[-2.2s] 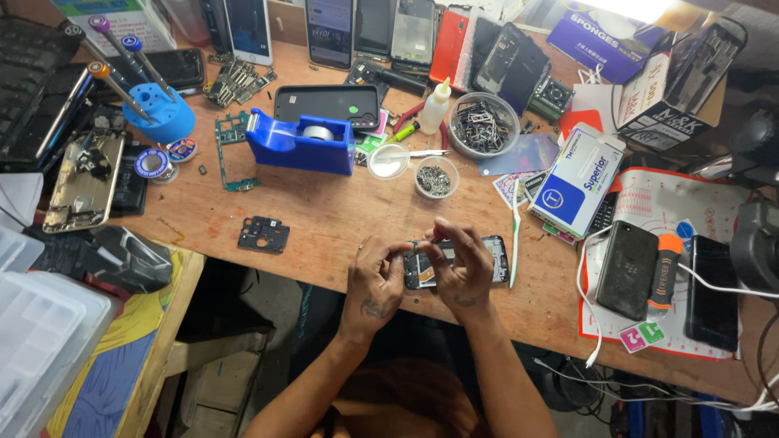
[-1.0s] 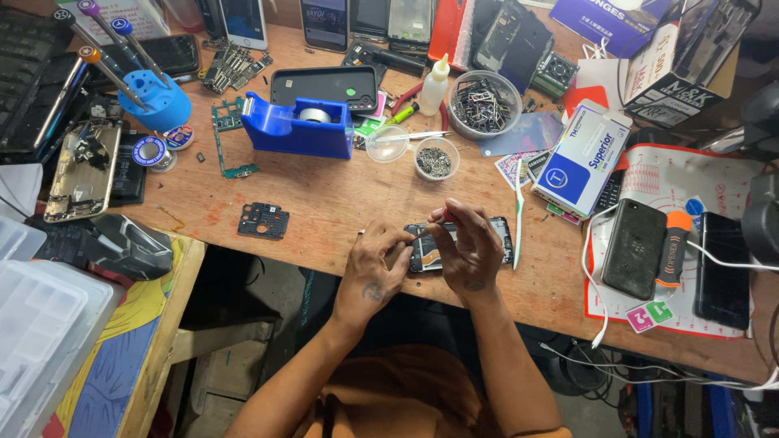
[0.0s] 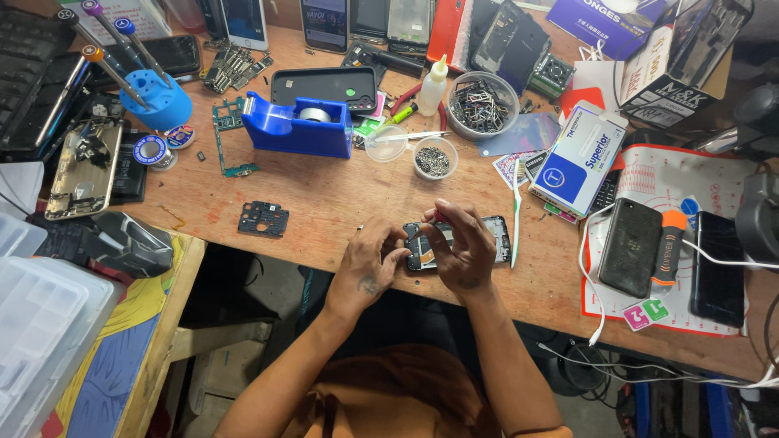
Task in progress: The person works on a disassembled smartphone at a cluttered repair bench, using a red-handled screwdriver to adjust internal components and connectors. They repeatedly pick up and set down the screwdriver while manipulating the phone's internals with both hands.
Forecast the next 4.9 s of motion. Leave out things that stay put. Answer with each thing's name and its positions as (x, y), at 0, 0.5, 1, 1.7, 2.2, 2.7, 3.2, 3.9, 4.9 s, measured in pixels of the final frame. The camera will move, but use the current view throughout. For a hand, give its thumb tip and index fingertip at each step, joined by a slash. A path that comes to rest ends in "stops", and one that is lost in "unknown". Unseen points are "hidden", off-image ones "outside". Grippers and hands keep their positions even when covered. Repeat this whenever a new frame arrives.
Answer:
red-handled precision screwdriver: (427, 220) (427, 220) (447, 203) (454, 204) (451, 206) (446, 204) (454, 207) (450, 207) (461, 214)
right hand: (422, 230)/(438, 201) (423, 229)/(439, 199) (436, 209)/(464, 177) (443, 204)/(473, 175) (441, 210)/(471, 177) (435, 206)/(462, 175) (441, 206)/(472, 179) (436, 210)/(466, 178) (445, 212)/(482, 187)

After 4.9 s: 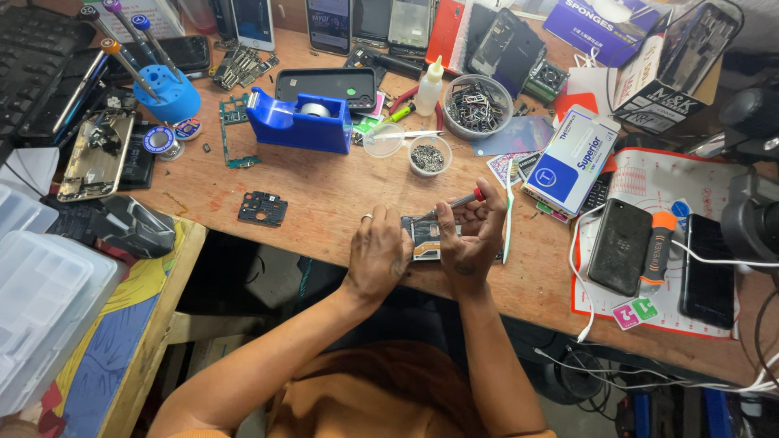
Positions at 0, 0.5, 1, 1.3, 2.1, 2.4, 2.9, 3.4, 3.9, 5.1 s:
red-handled precision screwdriver: (455, 204) (455, 206) (453, 205) (446, 205) (454, 202) (462, 209) (471, 204) stops
metal tweezers: (411, 134) (411, 134) (411, 134) (411, 134) (411, 134) (411, 134) (411, 134) (411, 134) (410, 133) (461, 222)
left hand: (401, 231)/(395, 231) (411, 234)/(399, 225) (404, 236)/(388, 232) (400, 232)/(392, 229) (406, 241)/(395, 229) (406, 227)/(395, 230) (401, 224)/(395, 232) (402, 224)/(395, 231) (398, 221)/(395, 227) (408, 245)/(399, 208)
right hand: (442, 205)/(478, 181) (441, 206)/(478, 182) (441, 206)/(476, 180) (433, 208)/(465, 181) (441, 201)/(472, 181) (453, 212)/(486, 195) (470, 206)/(488, 203) (473, 154)/(471, 148) (450, 131)/(433, 129) (434, 227)/(444, 220)

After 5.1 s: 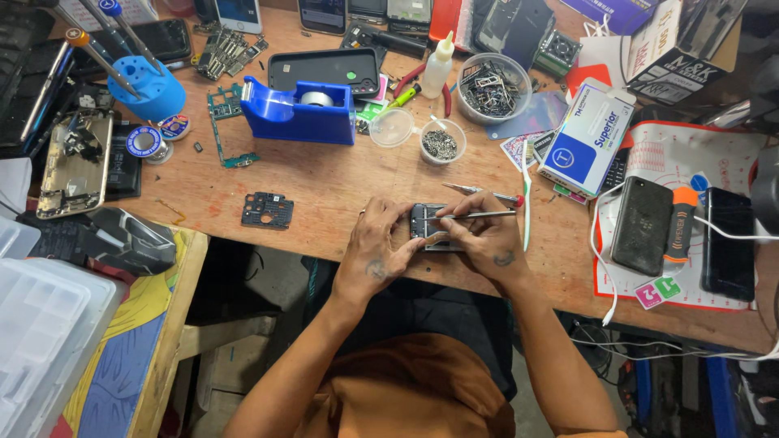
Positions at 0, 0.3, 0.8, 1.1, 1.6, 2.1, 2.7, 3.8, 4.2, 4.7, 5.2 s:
metal tweezers: (477, 215) (472, 217) (469, 218) (471, 217) (469, 218) (467, 238) (467, 233) (446, 223) (446, 223) (505, 206) (503, 176)
left hand: (421, 243)/(409, 204) (423, 243)/(410, 205) (425, 244)/(412, 205) (423, 244)/(411, 205) (424, 244)/(411, 206) (424, 243)/(411, 206) (426, 244)/(411, 207) (426, 244)/(411, 207) (417, 229)/(415, 210) (431, 188)/(428, 189) (440, 148)/(445, 140)
right hand: (446, 221)/(457, 214) (444, 224)/(453, 217) (441, 224)/(450, 219) (444, 223)/(452, 217) (442, 225)/(450, 221) (443, 236)/(439, 222) (450, 239)/(448, 224) (460, 230)/(452, 220) (461, 230)/(453, 219) (493, 209)/(487, 197) (497, 185)/(495, 176)

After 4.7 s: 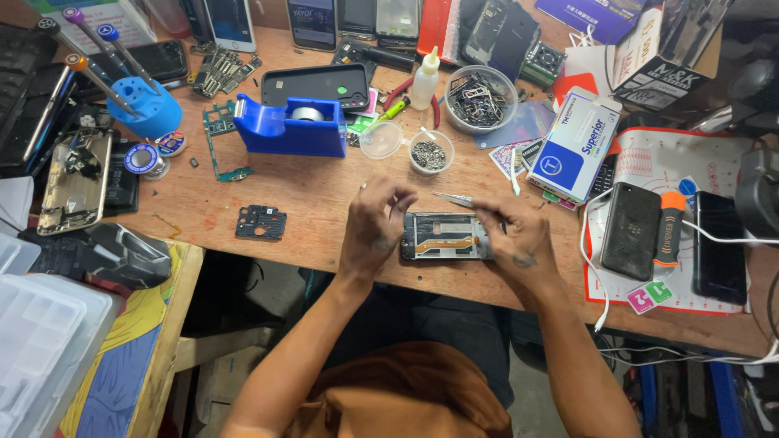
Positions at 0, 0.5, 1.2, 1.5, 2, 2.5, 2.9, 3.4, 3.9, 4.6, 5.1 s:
red-handled precision screwdriver: (472, 203) (472, 203) (471, 203) (458, 209) (460, 234) (447, 230) (427, 226) (416, 217) (423, 225) (426, 217) (426, 230)
metal tweezers: (484, 212) (482, 184) (473, 188) stops
left hand: (417, 197)/(415, 197) (425, 157)/(430, 150) (418, 272)/(396, 206) (417, 268)/(401, 214) stops
right hand: (480, 215)/(474, 204) (483, 191)/(482, 183) (473, 207)/(477, 198) (466, 216)/(468, 206) (445, 239)/(449, 230) (437, 237)/(441, 229) (416, 233)/(438, 229) (413, 228)/(422, 200) (424, 237)/(424, 220) (417, 228)/(438, 208) (426, 237)/(429, 214)

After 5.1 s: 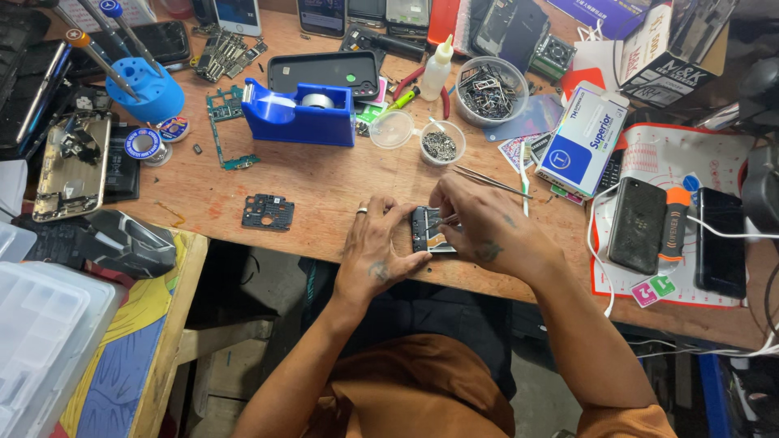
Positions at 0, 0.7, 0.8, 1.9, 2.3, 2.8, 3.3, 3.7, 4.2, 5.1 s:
red-handled precision screwdriver: (441, 221) (448, 213) (444, 212) (488, 196) (493, 194) (501, 194) (501, 194) (462, 206) (444, 215) (434, 217)
left hand: (427, 260)/(413, 205) (426, 259)/(411, 203) (426, 259)/(412, 203) (415, 230)/(427, 228) (411, 237)/(423, 229) (448, 172)/(438, 172) (432, 149)/(436, 138) (426, 262)/(413, 199) (421, 263)/(411, 208) (422, 263)/(410, 208)
right hand: (439, 229)/(442, 205) (437, 218)/(449, 192) (441, 214)/(450, 188) (481, 197)/(521, 167) (485, 196)/(526, 167) (493, 195)/(537, 168) (490, 196)/(531, 170) (450, 216)/(483, 184) (433, 226)/(456, 197) (421, 229)/(443, 199)

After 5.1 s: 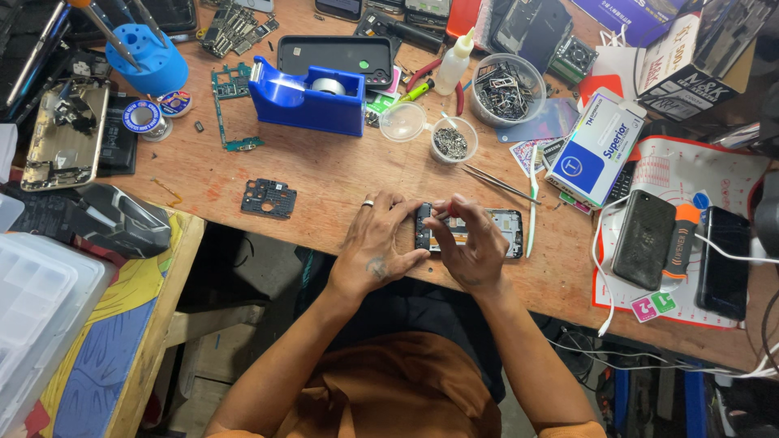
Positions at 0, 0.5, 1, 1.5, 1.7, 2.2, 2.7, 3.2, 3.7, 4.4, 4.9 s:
red-handled precision screwdriver: (443, 214) (446, 213) (441, 214) (452, 211) (448, 212) (456, 207) (462, 206) (468, 203) (463, 207) (453, 210) (464, 204)
left hand: (426, 260)/(417, 202) (432, 259)/(416, 204) (430, 259)/(421, 201) (429, 258)/(422, 198) (427, 256)/(422, 198) (427, 256)/(423, 199) (420, 244)/(414, 210) (420, 246)/(414, 213) (420, 246)/(414, 213) (420, 246)/(414, 213) (421, 226)/(412, 228)
right hand: (428, 225)/(455, 196) (435, 221)/(446, 190) (423, 237)/(447, 199) (438, 222)/(460, 194) (427, 239)/(459, 202) (439, 221)/(469, 187) (446, 218)/(479, 188) (452, 214)/(485, 182) (446, 218)/(480, 188) (437, 223)/(466, 192) (450, 218)/(483, 190)

